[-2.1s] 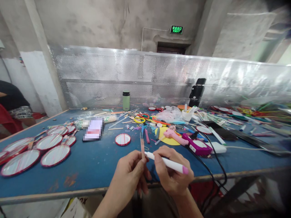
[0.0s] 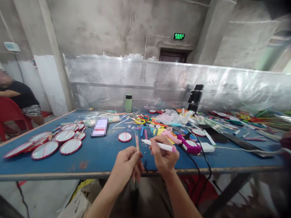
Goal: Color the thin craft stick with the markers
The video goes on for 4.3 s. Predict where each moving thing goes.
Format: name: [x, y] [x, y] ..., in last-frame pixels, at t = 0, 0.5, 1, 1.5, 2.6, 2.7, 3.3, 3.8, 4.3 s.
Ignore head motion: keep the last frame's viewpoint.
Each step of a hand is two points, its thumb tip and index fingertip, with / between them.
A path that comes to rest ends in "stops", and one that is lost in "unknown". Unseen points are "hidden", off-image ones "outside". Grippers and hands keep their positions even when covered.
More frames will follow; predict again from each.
thin wooden craft stick: [138, 147] [131, 145] [127, 143] [131, 142] [135, 144] stops
white marker with pink end: [159, 145] [154, 143] [155, 143] [150, 142] [151, 145] [150, 146] stops
left hand: [144, 150]/[143, 158] [135, 148]/[135, 156] [132, 148]/[132, 155] [137, 146]/[138, 149] [140, 148]/[139, 156] stops
right hand: [153, 140]/[149, 143] [150, 138]/[146, 138] [151, 137]/[147, 141] [146, 138]/[143, 142] [145, 141]/[141, 144] [145, 141]/[141, 145] [146, 141]/[142, 145] stops

